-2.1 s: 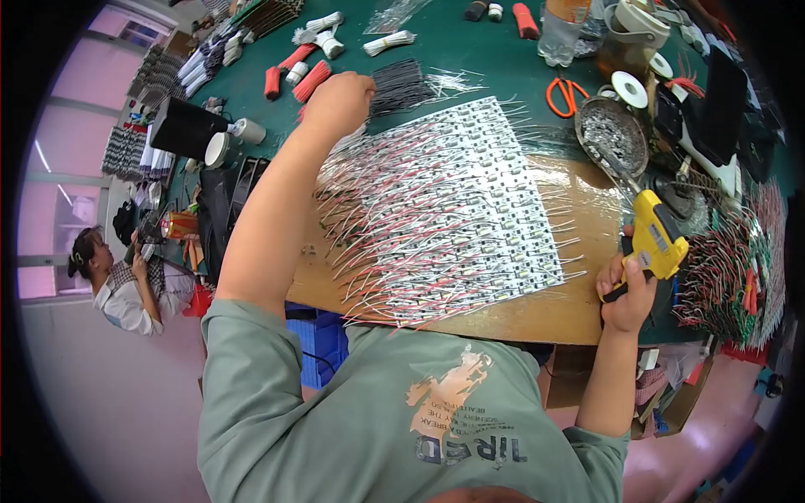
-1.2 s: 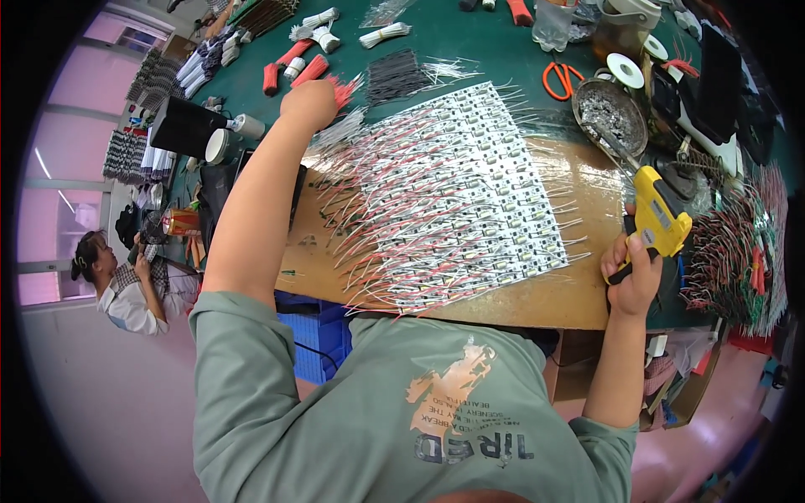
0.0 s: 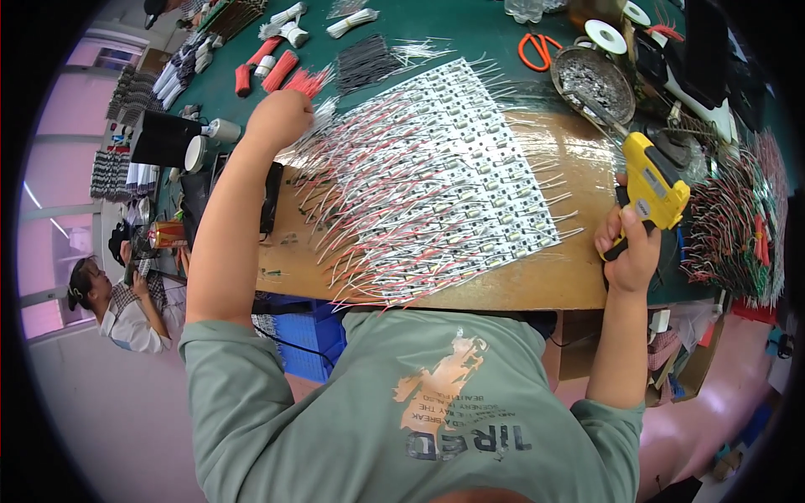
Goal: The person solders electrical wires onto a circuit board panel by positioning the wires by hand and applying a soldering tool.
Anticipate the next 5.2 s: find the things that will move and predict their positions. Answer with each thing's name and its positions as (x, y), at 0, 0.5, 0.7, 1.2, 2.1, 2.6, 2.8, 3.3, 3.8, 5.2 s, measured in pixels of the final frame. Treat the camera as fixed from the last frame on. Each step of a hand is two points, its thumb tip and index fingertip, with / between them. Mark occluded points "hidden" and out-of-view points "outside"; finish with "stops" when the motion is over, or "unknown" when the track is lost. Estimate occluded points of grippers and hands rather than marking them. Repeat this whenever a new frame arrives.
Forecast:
yellow soldering gun: (649, 179) (649, 179) (651, 177) (650, 178) (649, 184) (649, 194) (646, 178) (524, 106) (511, 111) (507, 109)
left hand: (308, 119)/(305, 117) (314, 126)/(308, 121) (314, 126)/(310, 120) (310, 122)/(304, 119) (335, 93)/(338, 93) (387, 78)/(386, 76) (409, 81)/(412, 74) (411, 95)/(421, 87) stops
right hand: (626, 208)/(620, 178) (627, 210)/(625, 177) (628, 210)/(622, 177) (626, 209)/(620, 178) (626, 214)/(620, 183) (624, 223)/(618, 192) (623, 218)/(613, 183) (509, 159)/(512, 155) (498, 155)/(498, 142) (497, 152)/(495, 147)

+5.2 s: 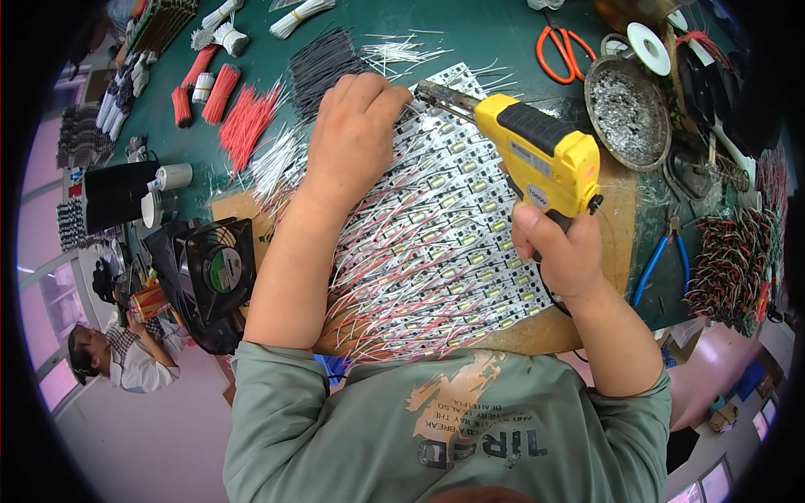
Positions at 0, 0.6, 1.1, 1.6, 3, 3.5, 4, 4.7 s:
yellow soldering gun: (528, 148) (558, 170) (544, 181) (537, 181) (543, 183) (576, 202) (557, 217) (548, 210)
left hand: (390, 108)/(403, 97) (399, 128)/(415, 114) (402, 127)/(416, 114) (402, 127)/(415, 115) (402, 128)/(415, 114) (397, 129)/(413, 116) (412, 146)/(427, 136) (412, 142)/(425, 133)
right hand: (516, 214)/(509, 196) (532, 239)/(532, 212) (520, 249)/(521, 227) (517, 245)/(516, 216) (520, 243)/(518, 202) (533, 273)/(535, 252) (525, 282)/(530, 257) (524, 269)/(523, 233)

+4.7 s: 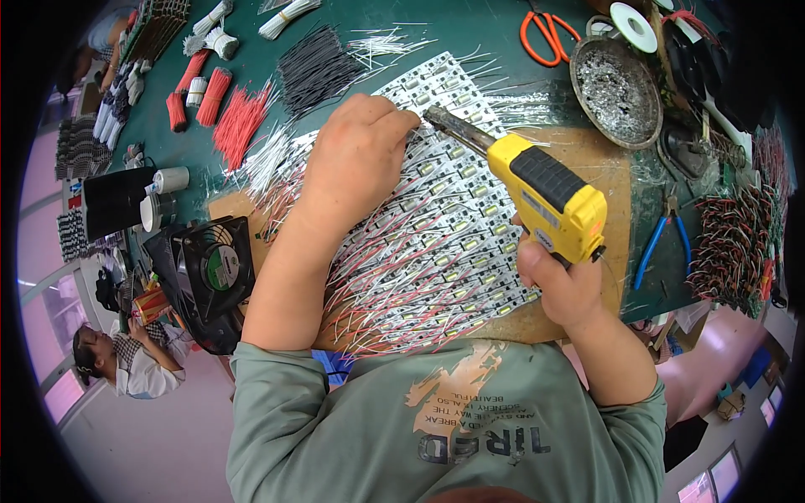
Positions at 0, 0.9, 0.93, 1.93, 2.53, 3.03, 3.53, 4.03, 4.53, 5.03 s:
yellow soldering gun: (540, 191) (559, 193) (559, 193) (554, 216) (551, 216) (563, 217) (548, 217) (593, 216) (683, 227) (566, 254)
left hand: (400, 131)/(413, 122) (400, 131)/(413, 122) (400, 131)/(413, 122) (409, 146)/(422, 137) stops
right hand: (518, 252)/(516, 216) (531, 251)/(529, 203) (533, 250)/(530, 199) (534, 275)/(532, 231) (527, 277)/(526, 238) (534, 278)/(534, 241) (526, 276)/(527, 236) (557, 273)/(554, 228) (647, 261)/(648, 211) (530, 312)/(536, 290)

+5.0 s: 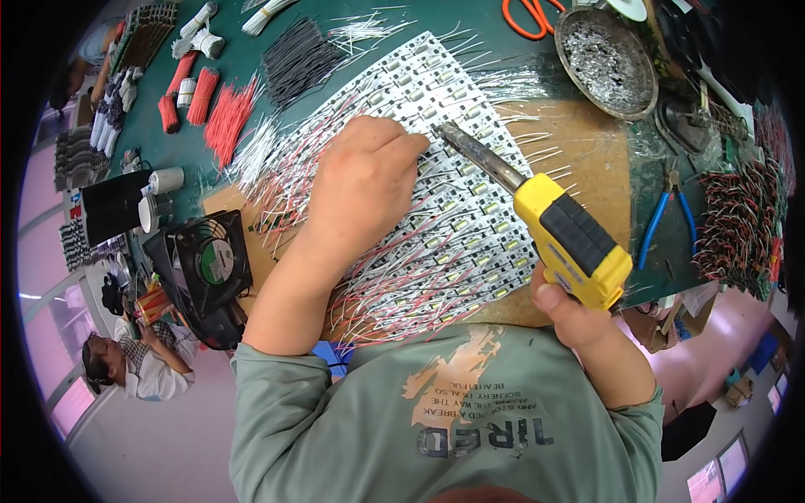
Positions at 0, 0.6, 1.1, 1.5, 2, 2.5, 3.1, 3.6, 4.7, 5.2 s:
yellow soldering gun: (562, 233) (550, 224) (581, 229) (581, 260) (567, 253) (560, 253) (580, 249) (585, 246) (582, 273) (582, 275)
left hand: (408, 156)/(423, 145) (406, 153)/(420, 142) (410, 151)/(421, 142) (409, 156)/(423, 145) (418, 169)/(431, 160) (417, 172)/(433, 161) (416, 173)/(431, 161) (421, 187)/(432, 178) (426, 183)/(432, 176) (428, 186)/(430, 181)
right hand: (527, 294)/(532, 271) (522, 282)/(528, 257) (546, 293)/(544, 229) (548, 320)/(543, 295) (530, 307)/(535, 289) (529, 305)/(534, 278) (546, 305)/(546, 243) (551, 302)/(549, 242) (543, 323)/(544, 320) (543, 321)/(546, 321)

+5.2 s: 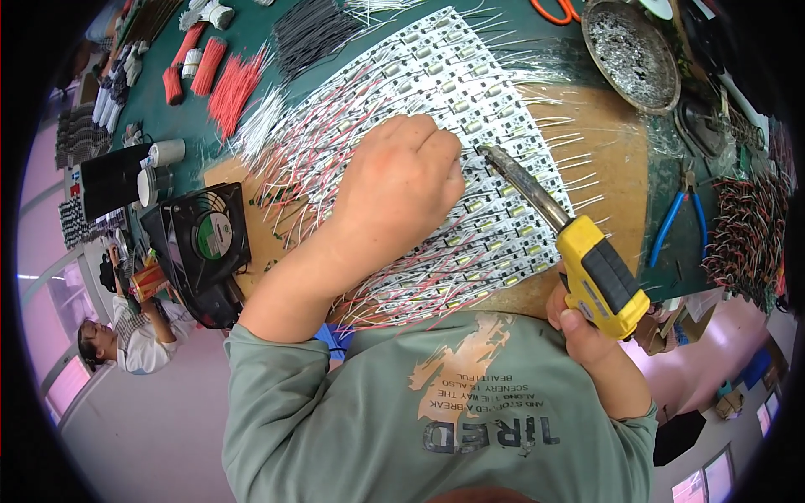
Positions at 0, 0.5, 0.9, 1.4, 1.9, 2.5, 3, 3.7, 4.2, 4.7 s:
yellow soldering gun: (595, 268) (589, 268) (605, 271) (605, 267) (602, 260) (601, 259) (605, 260) (611, 259) (612, 259) (618, 247)
left hand: (443, 164)/(445, 159) (444, 164)/(442, 162) (443, 161)/(446, 158) (353, 44)/(348, 39) (352, 30)/(348, 22) (365, 19)/(360, 17) (285, 59)/(282, 56) (253, 126)/(247, 126) (243, 122)/(240, 116) (247, 127)/(241, 126)
right hand: (553, 313)/(555, 313) (545, 315)/(554, 275) (559, 315)/(562, 319) (561, 315)/(563, 283) (561, 315)/(565, 250) (560, 309)/(560, 276) (565, 316)/(564, 250) (575, 315)/(567, 248) (578, 313)/(569, 246) unknown

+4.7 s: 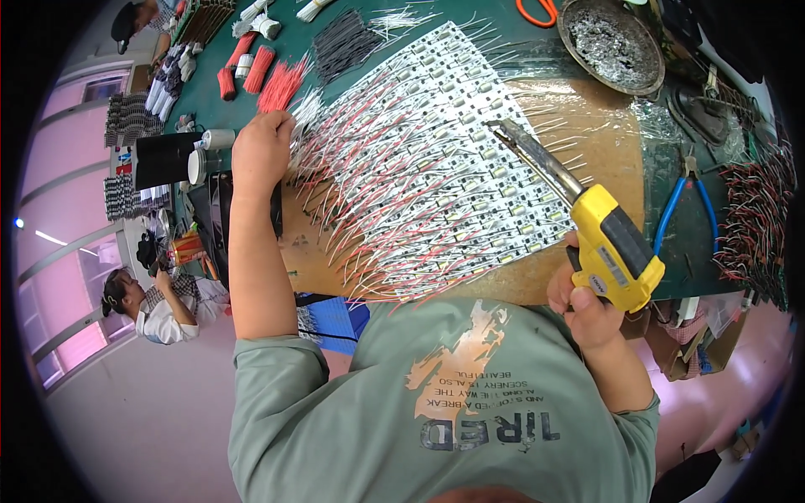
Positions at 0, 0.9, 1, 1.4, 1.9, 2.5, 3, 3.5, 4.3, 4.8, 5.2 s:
yellow soldering gun: (610, 225) (616, 191) (606, 190) (610, 236) (596, 262) (599, 271) (596, 268) (594, 266) (616, 274) (604, 291) (602, 288)
short white wires: hidden (548, 289) (535, 264) (468, 159) (470, 150) (479, 159) (482, 157) (483, 157) (484, 160) (493, 179) (492, 176)
left hand: (290, 121)/(286, 121) (513, 296)/(538, 275) (514, 298)/(541, 280) (453, 192)/(473, 178) (439, 171)/(458, 155) (456, 172)/(468, 164) (456, 168)/(471, 162) (454, 173)/(469, 162) (457, 177)/(469, 169) (464, 191)/(480, 185) (466, 189)/(478, 184)

